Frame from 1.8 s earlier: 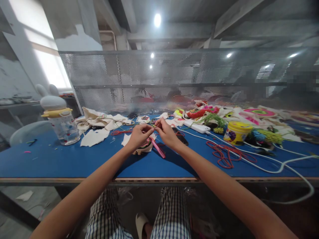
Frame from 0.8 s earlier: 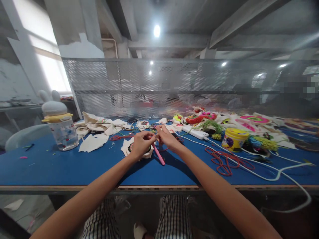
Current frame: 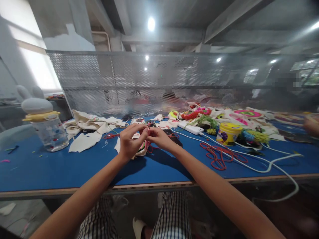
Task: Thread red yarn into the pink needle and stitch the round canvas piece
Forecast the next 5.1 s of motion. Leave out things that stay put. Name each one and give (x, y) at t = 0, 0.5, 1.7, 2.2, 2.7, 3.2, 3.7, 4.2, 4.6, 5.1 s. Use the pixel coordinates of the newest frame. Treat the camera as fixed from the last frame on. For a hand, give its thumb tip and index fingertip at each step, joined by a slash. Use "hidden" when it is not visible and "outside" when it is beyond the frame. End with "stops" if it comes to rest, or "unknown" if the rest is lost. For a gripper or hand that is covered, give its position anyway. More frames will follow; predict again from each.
left hand: (147, 129)/(149, 131) (142, 128)/(143, 132) (142, 128)/(142, 132) (141, 129)/(141, 125) (134, 130)/(143, 129) (135, 126)/(140, 121) (142, 130)/(141, 123) (144, 127)/(142, 124) (144, 129)/(142, 129) (144, 130)/(141, 127)
right hand: (141, 137)/(147, 138) (139, 139)/(151, 139) (145, 137)/(152, 139) (145, 139)/(151, 140) (145, 141)/(151, 141) (146, 140)/(150, 141) (146, 141)/(149, 143) (145, 139)/(151, 140) stops

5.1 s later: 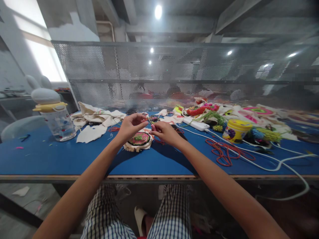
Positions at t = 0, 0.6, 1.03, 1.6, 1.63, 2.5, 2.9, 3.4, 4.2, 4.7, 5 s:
pink punch needle: (154, 131) (154, 130) (156, 130) (162, 136) (163, 136) (163, 139) (163, 137) (166, 136) (160, 127) (162, 126) (161, 136)
red yarn strand: (115, 129) (114, 130) (158, 138) (157, 137) (157, 137) (157, 138) (157, 136) (158, 139) (122, 128) stops
left hand: (149, 123)/(147, 121) (144, 119)/(142, 120) (131, 109)/(130, 110) (151, 129)/(149, 124) (152, 129)/(149, 125) (146, 118)/(140, 116) (151, 123)/(148, 122) (155, 126)/(150, 122) (155, 132)/(156, 129) (154, 130)/(154, 132) (152, 127)/(152, 129)
right hand: (149, 133)/(157, 133) (150, 131)/(158, 132) (153, 129)/(156, 133) (154, 121)/(153, 121) (153, 121)/(153, 122) (151, 127)/(154, 130) (152, 126)/(153, 122) (155, 120)/(155, 119) (152, 125)/(160, 131) (150, 123)/(160, 131) (153, 117)/(157, 129)

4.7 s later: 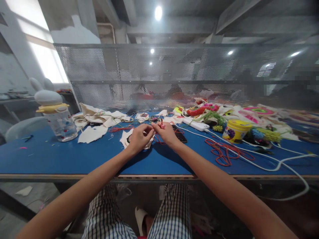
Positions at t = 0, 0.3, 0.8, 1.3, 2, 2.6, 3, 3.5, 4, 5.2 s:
pink punch needle: (162, 126) (160, 136) (161, 139) (161, 134) hidden hidden (157, 132) (165, 138) (158, 129) (156, 135)
red yarn strand: (122, 129) (121, 129) (153, 130) (157, 133) (150, 128) (151, 127) (155, 132) (160, 131) (156, 127) (156, 132)
left hand: (154, 131)/(154, 132) (151, 127)/(151, 129) (147, 119)/(144, 120) (139, 112)/(136, 114) (151, 124)/(148, 126) (151, 128)/(147, 130) (156, 132)/(153, 136) (160, 125)/(157, 130) (157, 131)/(153, 133) (156, 132)/(149, 135)
right hand: (150, 123)/(159, 131) (153, 118)/(157, 129) (151, 125)/(149, 125) (158, 114)/(155, 128) (148, 127)/(156, 137) (152, 128)/(158, 138) (156, 121)/(161, 135) (164, 122)/(165, 133) (157, 127)/(156, 134) (153, 135)/(152, 137)

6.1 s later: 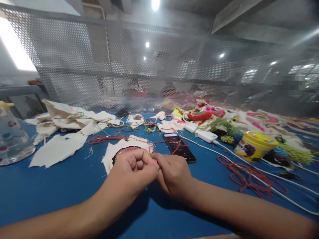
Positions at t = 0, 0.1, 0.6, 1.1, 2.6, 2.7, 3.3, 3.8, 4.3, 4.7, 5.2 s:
pink punch needle: hidden hidden hidden hidden hidden hidden hidden hidden (155, 162) (168, 166) (177, 158)
red yarn strand: (159, 143) (159, 143) (142, 172) (142, 165) (157, 155) (157, 155) (151, 163) (150, 173) (155, 163) (155, 160) (156, 165)
left hand: (160, 167)/(150, 174) (159, 168)/(151, 174) (156, 168)/(148, 176) (156, 162)/(150, 173) (149, 166)/(164, 171) (145, 165)/(165, 168) (149, 161)/(164, 161) (148, 159)/(154, 162) (152, 163)/(153, 158) (150, 154)/(153, 154) (153, 159)/(157, 164)
right hand: (153, 166)/(150, 166) (153, 166)/(150, 166) (151, 168)/(150, 168) (152, 164)/(151, 165) (150, 166)/(149, 166) (151, 165)/(150, 166) (151, 166)/(149, 164) (150, 166)/(149, 167) (151, 164)/(150, 165) (158, 147)/(157, 158) (152, 159)/(150, 160)

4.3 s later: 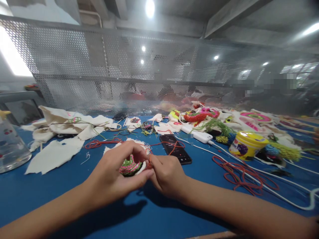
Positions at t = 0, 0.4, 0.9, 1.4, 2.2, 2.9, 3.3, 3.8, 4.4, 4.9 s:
pink punch needle: (150, 165) (162, 168) (170, 159) (170, 151) (168, 161) (174, 158) (168, 161) (168, 166) stops
red yarn strand: (149, 165) (150, 162) (151, 167) (153, 160) (152, 171) (151, 161) (149, 155) (141, 150) (156, 165) (154, 173)
left hand: (146, 166)/(147, 160) (145, 157)/(148, 157) (147, 161)/(152, 166) (145, 158)/(145, 163) (149, 163)/(150, 169) (150, 162)/(151, 165) (137, 141)/(134, 146) (124, 135)/(124, 138) (153, 164)/(148, 174) (154, 167)/(147, 176)
right hand: (146, 166)/(145, 167) (152, 150)/(152, 160) (146, 161)/(144, 162) (157, 142)/(160, 153) (150, 154)/(163, 168) (146, 160)/(144, 153) (145, 163)/(145, 167) (150, 155)/(148, 164) (149, 171)/(139, 158) (146, 167)/(144, 171)

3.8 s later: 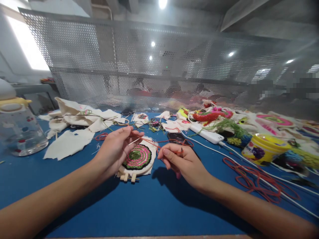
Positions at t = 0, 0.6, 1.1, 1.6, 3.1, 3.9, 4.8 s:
pink punch needle: (180, 163) (180, 161) (181, 161) (177, 167) (180, 163) (175, 152) (173, 160)
red yarn strand: (152, 144) (168, 161) (165, 168) (166, 173) (166, 169) (169, 156) (162, 171)
left hand: (135, 128)/(135, 132) (165, 158)/(159, 168) (165, 162)/(157, 171) (158, 164)/(162, 170) (153, 160)/(158, 165) (163, 165)/(166, 161) (169, 162)/(167, 174)
right hand: (162, 150)/(159, 159) (160, 165)/(150, 152) (158, 162)/(156, 165) (161, 160)/(170, 174) (161, 155)/(171, 171) (168, 151)/(164, 163) (169, 163)/(168, 177)

